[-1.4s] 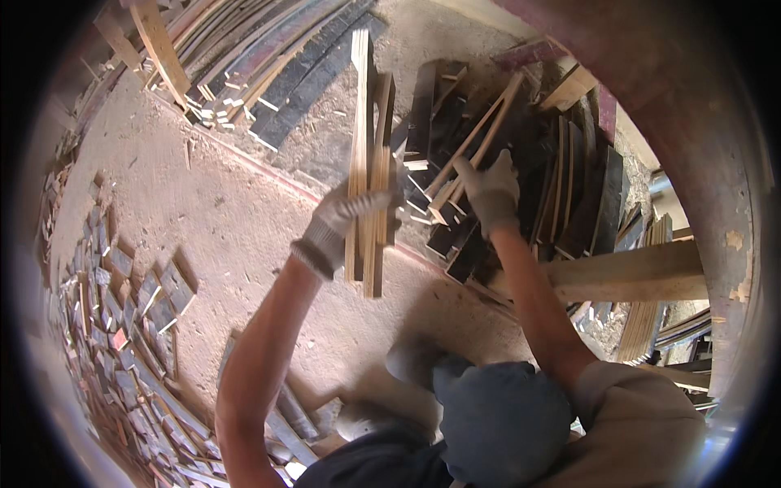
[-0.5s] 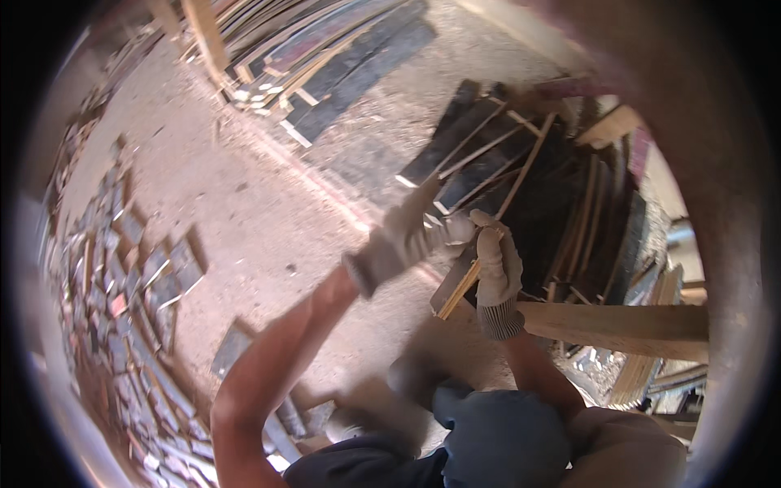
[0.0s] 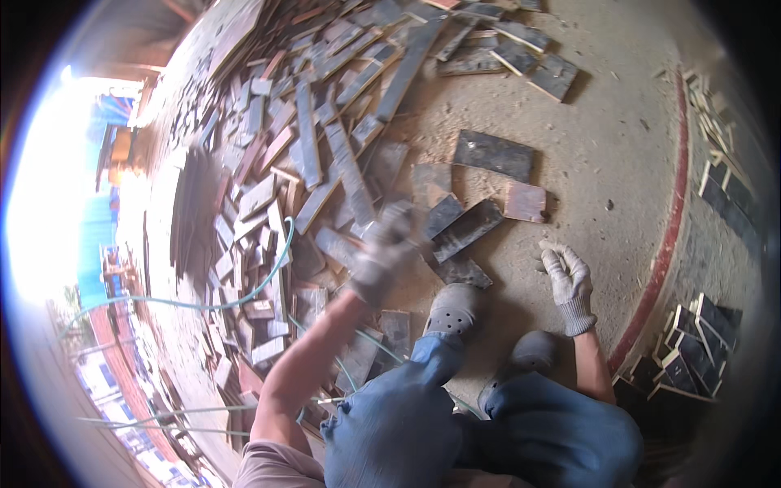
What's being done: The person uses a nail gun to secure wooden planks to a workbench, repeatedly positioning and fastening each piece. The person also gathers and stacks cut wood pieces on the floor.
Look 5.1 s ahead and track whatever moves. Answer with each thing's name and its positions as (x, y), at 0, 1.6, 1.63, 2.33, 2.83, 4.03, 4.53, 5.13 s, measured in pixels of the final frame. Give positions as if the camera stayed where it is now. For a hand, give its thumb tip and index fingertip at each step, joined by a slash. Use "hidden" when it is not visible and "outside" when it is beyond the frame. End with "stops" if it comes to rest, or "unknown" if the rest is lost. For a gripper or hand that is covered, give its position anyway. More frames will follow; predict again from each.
pair of black-faced plywood strips: hidden (387, 211) (390, 239) (419, 261) (536, 185) (705, 368) (716, 404) (726, 350)
bundle of long gray-faced plywood strips: (306, 132) (306, 138) (307, 139) (301, 128) (323, 94) (676, 225) (722, 362) (727, 319)
left hand: (414, 242)/(406, 214) (330, 214)/(324, 188) (330, 213)/(323, 189) (322, 165)/(306, 172) (324, 130)/(313, 119) (621, 263)/(621, 229) (689, 377)/(713, 350) (700, 325)/(703, 292)
right hand: (546, 251)/(541, 244) (467, 211)/(446, 182) (468, 228)/(452, 209) (462, 249)/(460, 239) (546, 262)/(555, 248) (670, 354)/(669, 350) (687, 379)/(698, 393) (696, 345)/(709, 348)

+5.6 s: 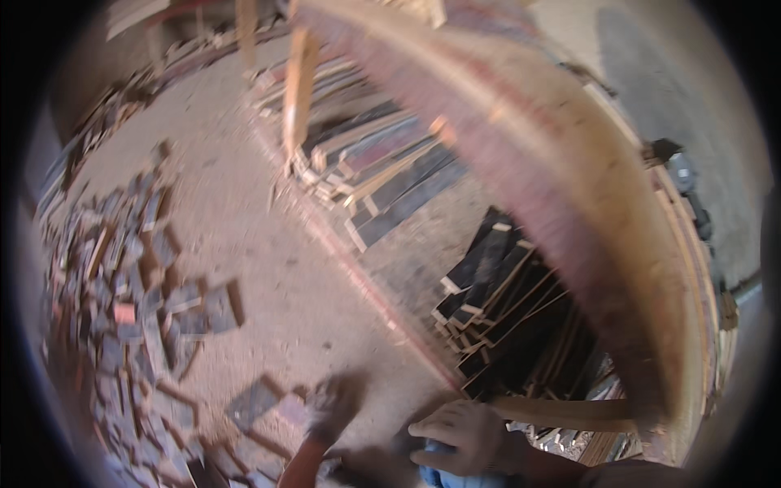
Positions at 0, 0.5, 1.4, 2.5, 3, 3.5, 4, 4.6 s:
purple-brown plank: hidden (492, 36) (492, 36) (492, 36) (461, 64) (472, 80) (474, 72) (488, 73)
reddish-orange plank: hidden (469, 20) (469, 20) (469, 20) (462, 33) (526, 67) (549, 42) (549, 42)
left hand: (353, 411)/(355, 391) (307, 444)/(304, 434) outside outside (373, 72)/(330, 76) (385, 82)/(338, 90) (411, 89)/(366, 71) (452, 129)/(386, 88)
right hand: (429, 449)/(424, 427) outside/(445, 481) (570, 90)/(582, 122) (571, 83)/(566, 82) (514, 55)/(508, 50) (545, 102)/(532, 87) (523, 83)/(521, 62) (533, 64)/(527, 57)

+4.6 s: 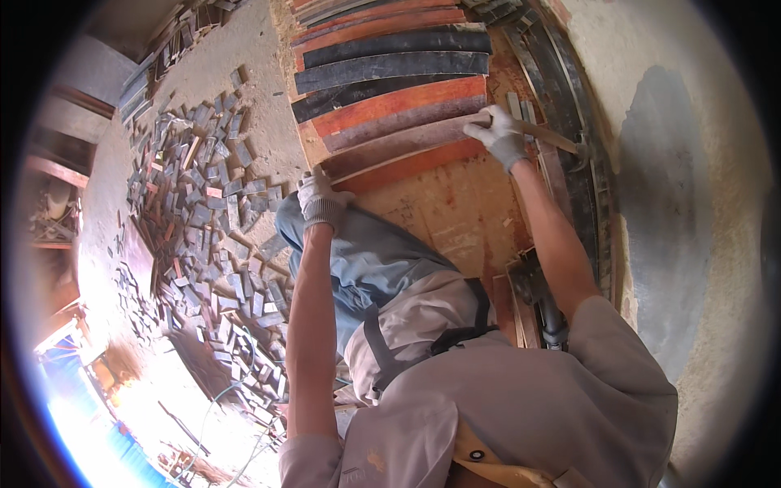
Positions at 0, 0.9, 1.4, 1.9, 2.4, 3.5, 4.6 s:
purple-brown plank: (403, 143) (423, 178) (408, 180) (411, 183) (409, 185) (407, 190) (396, 186)
left hand: (347, 193)/(323, 167) (327, 184)/(315, 189) (331, 189)/(314, 188) (328, 190)/(314, 188) (322, 195)/(312, 193) (325, 199)/(314, 197) (399, 182)/(390, 168)
right hand: (468, 126)/(480, 110) (514, 156)/(508, 156) (488, 156)/(490, 157) (493, 166)/(488, 168) (489, 170)/(490, 168) (492, 175)/(494, 176) (473, 174)/(475, 177)

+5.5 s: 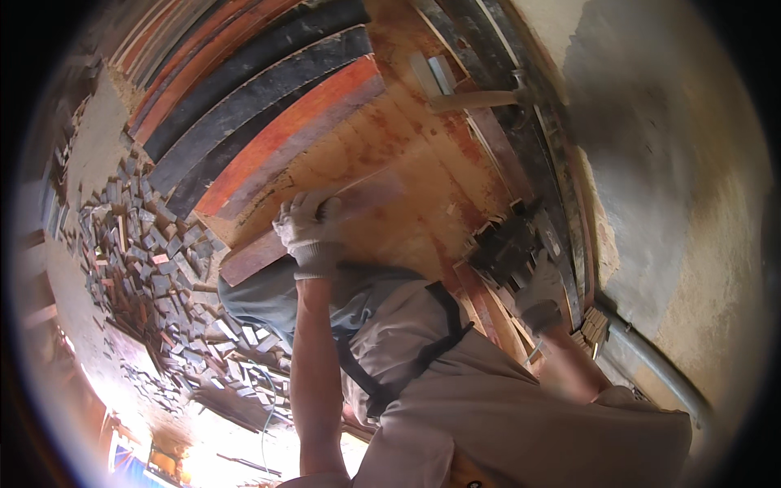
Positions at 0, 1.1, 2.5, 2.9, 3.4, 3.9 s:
purple-brown plank: (315, 222) (309, 226) (317, 218) (388, 188) (393, 185) (396, 180)
reddish-orange plank: hidden (305, 216) (312, 207) (379, 175) (386, 168) (387, 165)
black nail gun: (510, 250) (456, 217) (447, 217) (500, 227) (482, 220) (477, 221)
left hand: (332, 202)/(327, 192) (339, 198)/(334, 194) (229, 242)/(226, 267) (289, 222)/(297, 224) (305, 219)/(312, 216) (343, 234)/(322, 217)
right hand: (516, 278)/(543, 243) (446, 256)/(451, 266) (437, 256)/(447, 274) (480, 258)/(483, 273) (467, 252)/(466, 261) (458, 258)/(463, 271)

